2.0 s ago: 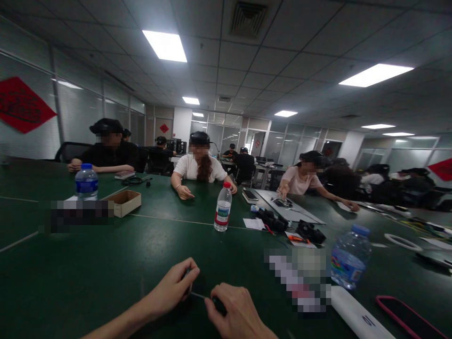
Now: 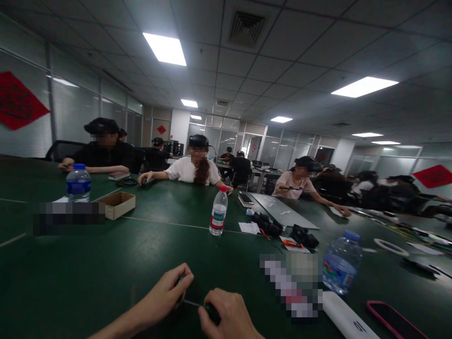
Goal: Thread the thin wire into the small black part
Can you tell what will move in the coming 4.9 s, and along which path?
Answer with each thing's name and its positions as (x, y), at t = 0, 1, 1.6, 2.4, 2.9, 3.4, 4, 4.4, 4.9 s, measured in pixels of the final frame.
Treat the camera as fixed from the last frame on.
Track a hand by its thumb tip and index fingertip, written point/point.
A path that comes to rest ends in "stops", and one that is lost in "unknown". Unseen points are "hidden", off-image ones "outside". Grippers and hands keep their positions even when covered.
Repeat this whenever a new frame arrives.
black-handled screwdriver: (206, 309) (201, 299) (203, 302) (207, 296) (202, 301) (202, 296) stops
small black part: (181, 294) (180, 287) (180, 287) (180, 286) (183, 285) (183, 282) stops
left hand: (193, 273)/(189, 285) (188, 262)/(188, 279) (188, 263)/(188, 276) (186, 263)/(194, 270) (188, 263)/(192, 277) (187, 262)/(190, 272) (188, 266)/(191, 276) (186, 264)/(192, 268) (185, 261)/(190, 272)
right hand: (204, 309)/(206, 311) (201, 309)/(196, 296) (201, 309)/(193, 295) (206, 294)/(204, 300) (202, 302)/(200, 304) (203, 301)/(201, 298) (204, 301)/(201, 298) (203, 299)/(201, 299) (203, 303)/(197, 299)

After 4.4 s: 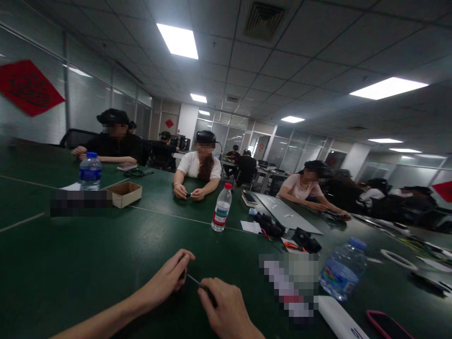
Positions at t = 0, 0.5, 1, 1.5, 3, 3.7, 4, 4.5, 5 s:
left hand: (189, 255)/(194, 259) (188, 252)/(192, 263) (188, 252)/(192, 263) (189, 255)/(193, 266) stops
right hand: (203, 289)/(201, 289) (204, 293)/(197, 289) (203, 293)/(196, 286) (201, 297)/(195, 284) (201, 294)/(200, 286) (201, 300)/(205, 291) (201, 297)/(202, 287) stops

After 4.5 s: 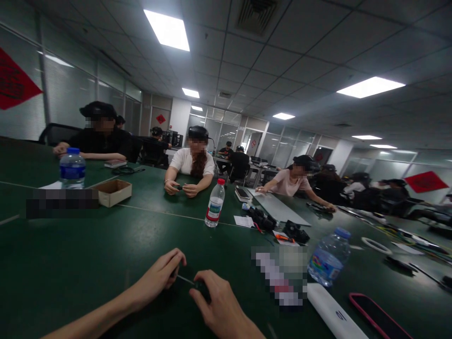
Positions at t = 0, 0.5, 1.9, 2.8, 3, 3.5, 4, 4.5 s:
black-handled screwdriver: (197, 285) (196, 283) (191, 281) (187, 279) (187, 280) (201, 265) (202, 270) (202, 280)
small black part: (174, 272) (175, 270) (178, 271) (175, 271) (174, 271) (170, 260) hidden hidden
left hand: (182, 252)/(185, 264) (183, 252)/(186, 263) (181, 253)/(185, 264) (179, 251)/(183, 254) (178, 251)/(181, 249) (178, 257)/(180, 255) (177, 255)/(181, 261) (181, 256)/(182, 266)
right hand: (195, 291)/(194, 283) (195, 291)/(191, 282) (196, 285)/(194, 286) (191, 286)/(194, 290) (191, 287)/(194, 290) (204, 270)/(201, 279) (203, 273)/(200, 283) (200, 281)/(201, 283)

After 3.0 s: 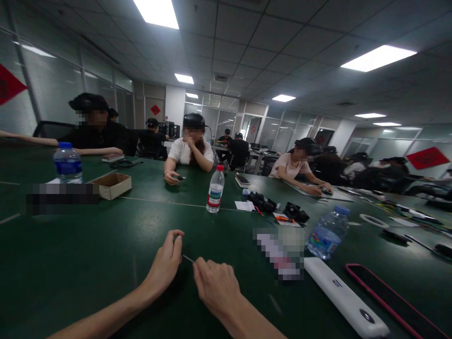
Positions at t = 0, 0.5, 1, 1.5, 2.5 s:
black-handled screwdriver: (192, 262) (205, 248) (206, 252) (206, 261) (230, 244)
small black part: (179, 254) (174, 245) hidden hidden hidden
left hand: (182, 236)/(184, 235) (181, 241)/(184, 240) (181, 240)/(185, 245) (184, 240)/(186, 250) (187, 241)/(189, 251)
right hand: (196, 268)/(199, 270) (207, 252)/(205, 260) (207, 255)/(205, 264) (205, 262)/(206, 264) (234, 249)/(227, 240)

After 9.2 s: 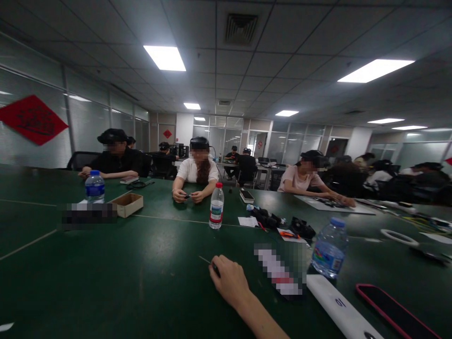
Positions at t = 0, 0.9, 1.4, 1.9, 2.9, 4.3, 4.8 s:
right hand: (213, 267)/(211, 269) (215, 269)/(214, 270) (217, 265)/(215, 266) (216, 263)/(209, 260) (207, 265)/(205, 258) (208, 272)/(204, 265) (209, 272)/(203, 263)

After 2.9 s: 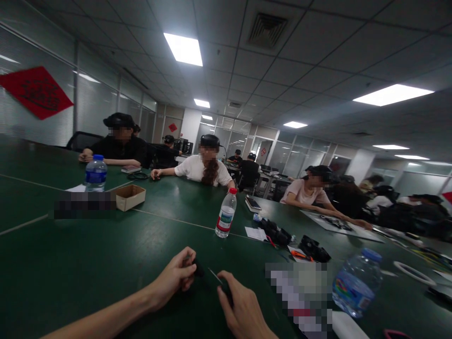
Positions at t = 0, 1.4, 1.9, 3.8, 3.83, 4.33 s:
small black part: (198, 269) (196, 263) (196, 264) (198, 279) stops
left hand: (198, 264)/(192, 262) (195, 259)/(200, 253) (199, 265)/(201, 263) (205, 281)/(202, 279) (206, 280)/(202, 278) (203, 284)/(201, 280)

